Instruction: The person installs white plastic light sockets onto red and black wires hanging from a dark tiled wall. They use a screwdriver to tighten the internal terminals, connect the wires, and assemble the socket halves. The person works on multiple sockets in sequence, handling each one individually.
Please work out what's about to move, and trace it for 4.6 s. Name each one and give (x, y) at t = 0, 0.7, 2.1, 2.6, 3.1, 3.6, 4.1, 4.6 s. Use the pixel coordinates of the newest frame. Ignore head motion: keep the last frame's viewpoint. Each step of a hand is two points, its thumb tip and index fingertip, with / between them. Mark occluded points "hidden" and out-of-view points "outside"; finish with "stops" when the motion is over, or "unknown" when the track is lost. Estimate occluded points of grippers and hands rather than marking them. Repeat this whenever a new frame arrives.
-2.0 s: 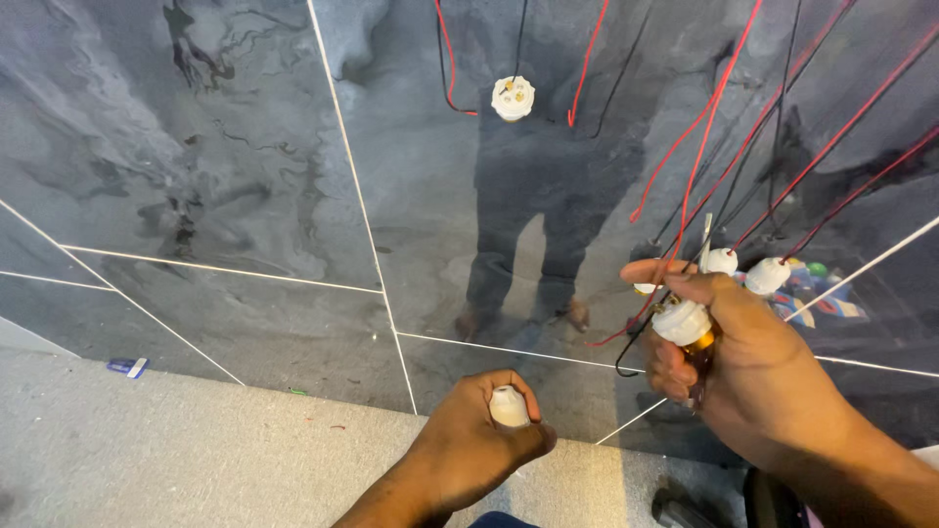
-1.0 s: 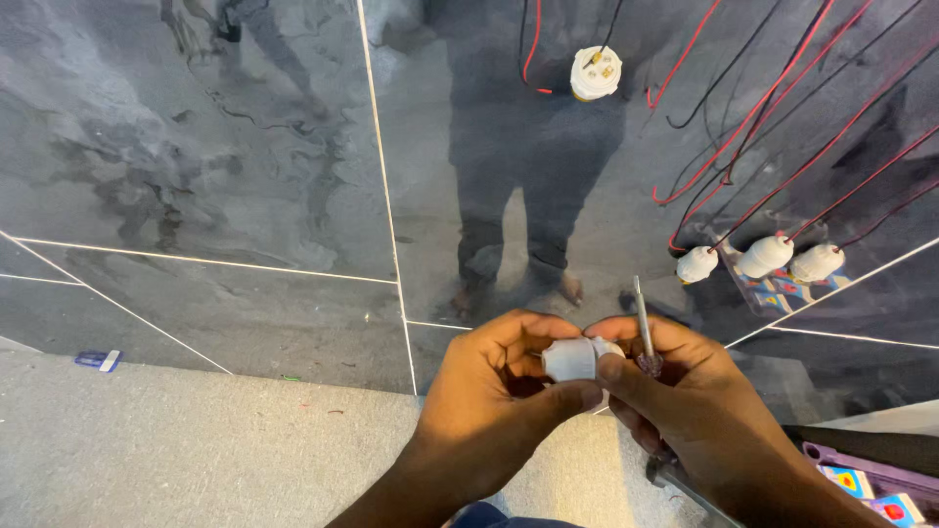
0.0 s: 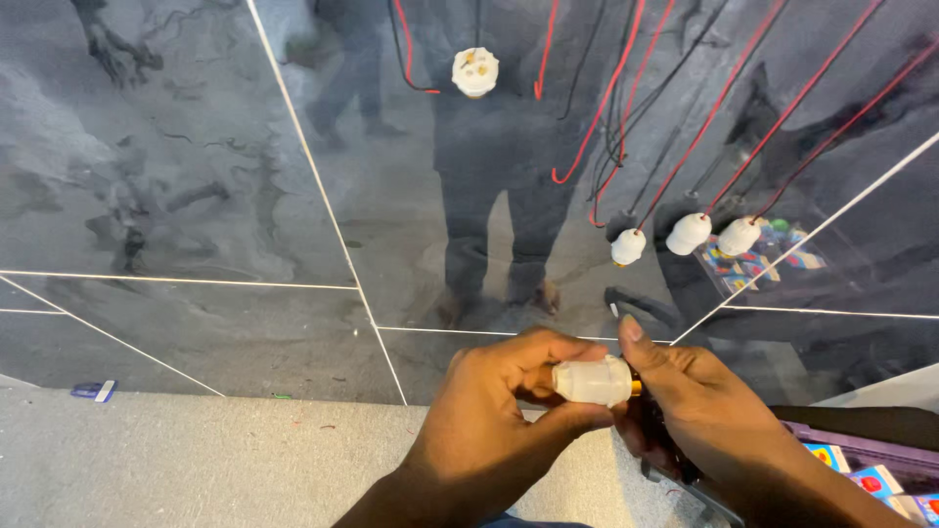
clear-handled screwdriver: (647, 396) (782, 404) (850, 457) (783, 380) (660, 359) (709, 322) (679, 330) (683, 317)
white socket cap: (581, 381) (725, 425) (791, 422) (715, 362) (564, 371) (509, 407) (485, 331) (523, 293)
white socket base with brass collar: (621, 381) (722, 417) (805, 448) (731, 388) (578, 392) (510, 420) (500, 347) (541, 307)
left hand: (605, 416)/(603, 361) (776, 452)/(747, 400) (808, 461)/(790, 408) (719, 367)/(707, 351) (548, 355)/(562, 347) (526, 351)/(526, 359) (459, 274)/(497, 289) (458, 243)/(530, 250)
right hand: (632, 331)/(629, 418) (738, 401)/(722, 417) (811, 442)/(799, 452) (735, 386)/(718, 389) (621, 367)/(619, 374) (669, 309)/(666, 313) (670, 289)/(638, 296) (735, 259)/(662, 277)

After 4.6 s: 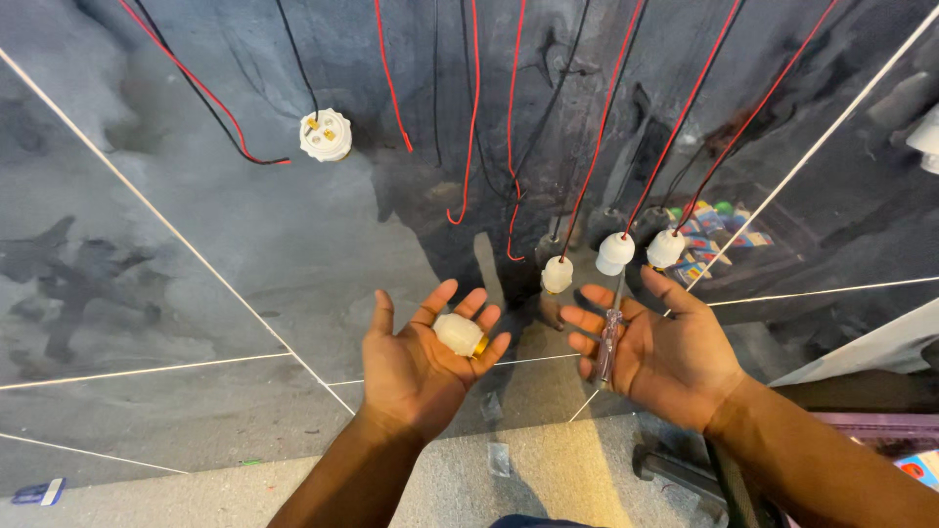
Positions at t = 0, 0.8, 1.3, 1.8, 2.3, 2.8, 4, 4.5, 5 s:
clear-handled screwdriver: (610, 330) (636, 365) (652, 383) (658, 375) (654, 379) (656, 363) (910, 453) outside hidden
white socket cap: (452, 330) hidden hidden (562, 394) (531, 366) (541, 373) (840, 414) (885, 462) (825, 498)
white socket base with brass collar: (472, 342) hidden hidden (569, 416) hidden hidden (831, 449) (885, 486) hidden
white socket cap: (558, 270) (569, 267) (621, 309) (607, 325) (593, 342) (603, 338) (884, 438) outside outside
white socket base with brass collar: (555, 285) (563, 282) (621, 331) (631, 341) (622, 355) (630, 350) (875, 453) outside outside
red and black wire pair: (603, 129) (603, 129) (651, 163) (551, 208) (488, 237) (503, 227) outside outside outside
left hand: (377, 291)/(453, 285) (587, 289)/(550, 270) (601, 322)/(580, 302) (585, 322)/(602, 327) (602, 338)/(602, 318) (606, 330)/(611, 321) (757, 349)/(749, 352) (809, 349)/(799, 342) (803, 358)/(793, 352)
right hand: (648, 265)/(585, 292) (645, 314)/(603, 335) (640, 336)/(621, 353) (654, 308)/(608, 349) (644, 319)/(615, 364) (649, 319)/(615, 359) (849, 427)/(815, 423) (884, 466)/(887, 480) (820, 498)/(822, 521)

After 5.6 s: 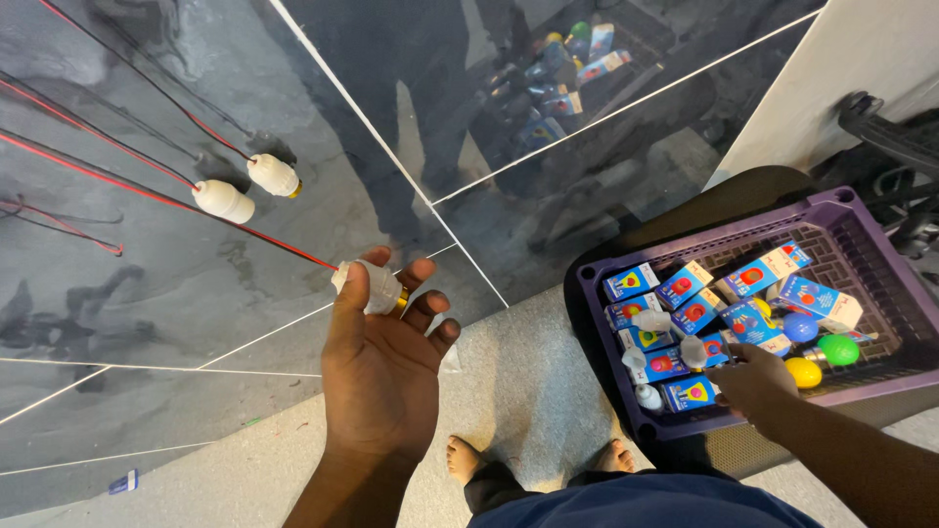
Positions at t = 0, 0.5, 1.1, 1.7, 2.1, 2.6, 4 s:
clear-handled screwdriver: hidden (646, 355) (245, 360) (139, 332) (152, 300) (161, 250) (89, 242)
white socket cap: (361, 285) (333, 264) (189, 286) (7, 302) (1, 274) (56, 250) outside
white socket base with brass collar: (390, 298) (366, 279) (206, 329) (116, 282) (129, 248) (139, 231) (85, 273)
red and black wire pair: (169, 201) (74, 159) outside outside outside outside outside
left hand: (348, 269)/(385, 258) (303, 255)/(362, 228) (125, 294)/(219, 258) outside/(38, 261) outside/(20, 237) (33, 253)/(93, 219) outside
right hand: (707, 372)/(722, 351) (611, 301)/(632, 331) (198, 280)/(216, 305) (88, 222)/(114, 281) (97, 185)/(120, 254) (97, 156)/(125, 222) (51, 202)/(78, 257)

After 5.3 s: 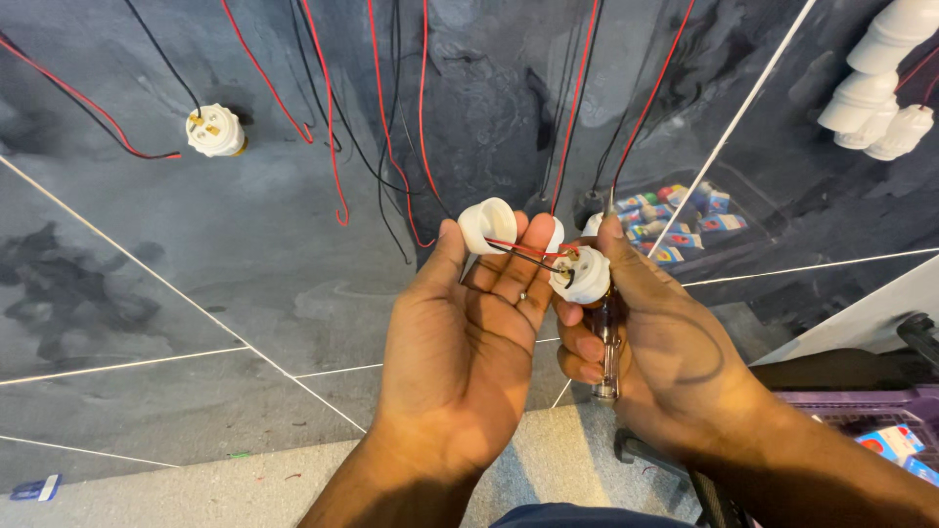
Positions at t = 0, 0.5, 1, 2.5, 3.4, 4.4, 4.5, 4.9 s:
clear-handled screwdriver: (607, 320) (624, 333) (589, 368) (740, 520) (815, 429) (628, 345) (614, 352) (600, 364)
white socket cap: (487, 226) (526, 237) (559, 227) (681, 268) (713, 244) (480, 277) (454, 272) (415, 267)
white socket base with brass collar: (581, 274) (580, 299) (587, 332) (698, 356) (742, 314) (616, 356) (589, 347) (561, 377)
red and black wire pair: (423, 117) (463, 112) (479, 110) (751, 138) (784, 83) (426, 96) (412, 94) (406, 98)
left hand: (443, 229)/(502, 225) (468, 227)/(538, 226) (504, 216)/(556, 212) (663, 249)/(674, 242) (701, 222)/(700, 217) (440, 236)/(486, 238) (419, 235)/(457, 235) (399, 225)/(424, 234)
right hand: (623, 225)/(570, 269) (613, 233)/(570, 291) (577, 285)/(567, 296) (734, 472)/(724, 464) (798, 381)/(778, 379) (576, 357)/(579, 365) (563, 364)/(562, 362) (520, 450)/(537, 386)

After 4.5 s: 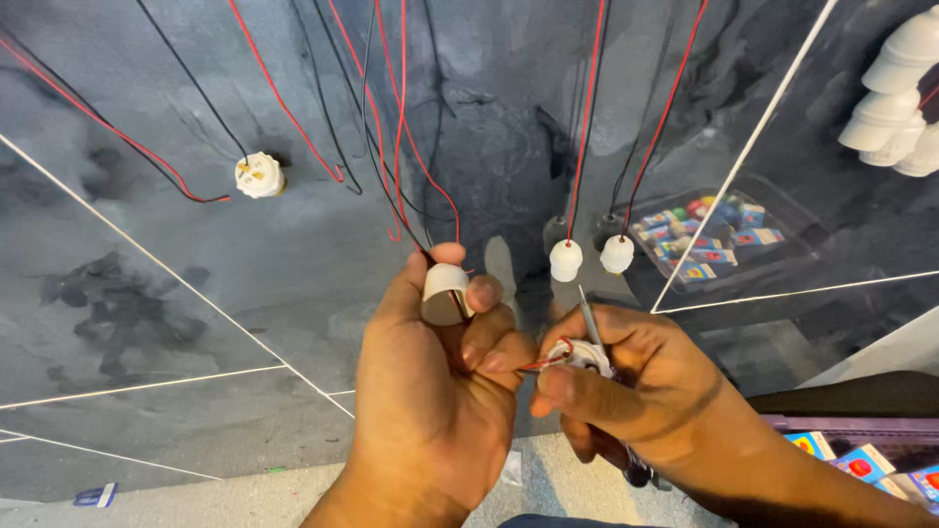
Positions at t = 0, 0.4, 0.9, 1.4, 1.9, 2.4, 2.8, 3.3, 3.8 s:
clear-handled screwdriver: (605, 367) (585, 378) (640, 344) (644, 354) (593, 345) (704, 415) (692, 416) (784, 415) (790, 443)
white socket cap: (446, 293) (411, 289) (377, 261) (460, 286) (517, 324) (629, 380) (608, 398) (685, 425) (698, 461)
white socket base with brass collar: (581, 362) (547, 390) (624, 278) (624, 299) (558, 350) (671, 400) (663, 412) (750, 418) (721, 431)
red and black wire pair: (386, 147) (388, 149) (375, 130) (418, 156) (445, 170) (537, 209) stops
left hand: (415, 260)/(448, 259) (396, 251)/(418, 259) (365, 226)/(382, 232) (425, 256)/(462, 245) (476, 275)/(523, 264) (418, 304)/(380, 300) (553, 362)/(592, 375) (709, 431)/(694, 408) (696, 443)/(696, 446)
right hand: (554, 379)/(557, 377) (508, 460)/(526, 399) (654, 230)/(581, 281) (610, 259)/(583, 287) (510, 337)/(506, 354) (634, 392)/(627, 388) (608, 430)/(593, 385) (715, 443)/(713, 414) (728, 458)/(697, 416)

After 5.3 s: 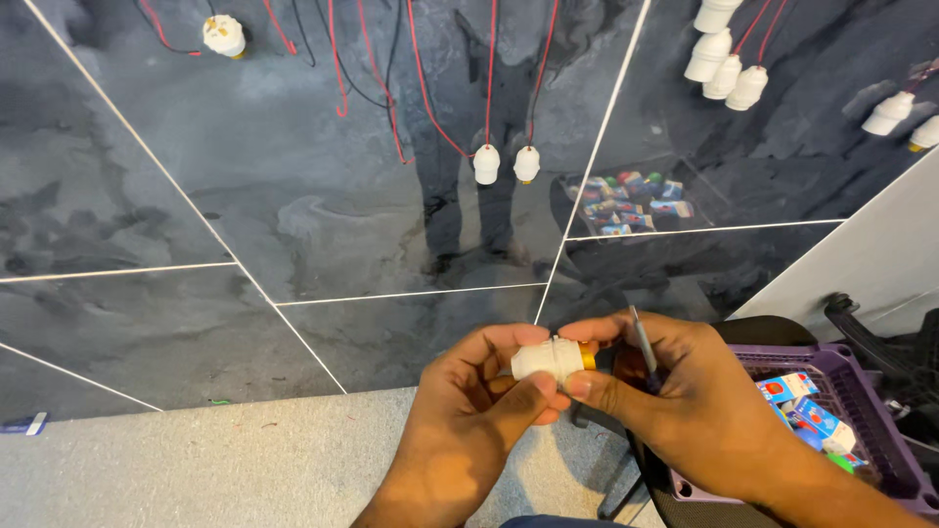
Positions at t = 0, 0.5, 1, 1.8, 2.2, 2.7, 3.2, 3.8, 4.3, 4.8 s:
clear-handled screwdriver: (651, 370) (742, 404) (761, 430) (680, 381) (656, 397) (672, 418) (750, 486) (796, 526) (768, 520) (809, 385)
white socket cap: (534, 362) (723, 371) (752, 406) (614, 370) (569, 367) (615, 388) (765, 429) (743, 441) (742, 433) (742, 433)
white socket base with brass collar: (574, 356) (675, 379) (689, 405) (620, 380) (609, 383) (631, 409) (739, 442) (716, 459) (704, 450) hidden
left hand: (544, 379)/(549, 348) (675, 411)/(678, 362) (712, 440)/(684, 384) (631, 411)/(606, 373) (607, 421)/(577, 377) (607, 434)/(629, 391) (677, 405)/(657, 375) (677, 407)/(650, 388) (703, 394)/(676, 380) (736, 195)/(701, 175)
right hand: (572, 388)/(561, 348) (688, 352)/(687, 422) (699, 371)/(703, 447) (641, 359)/(650, 420) (611, 360)/(624, 422) (609, 431)/(626, 445) (728, 460)/(728, 448) (712, 464)/(729, 489) (723, 473)/(722, 478) (799, 348)/(767, 346)

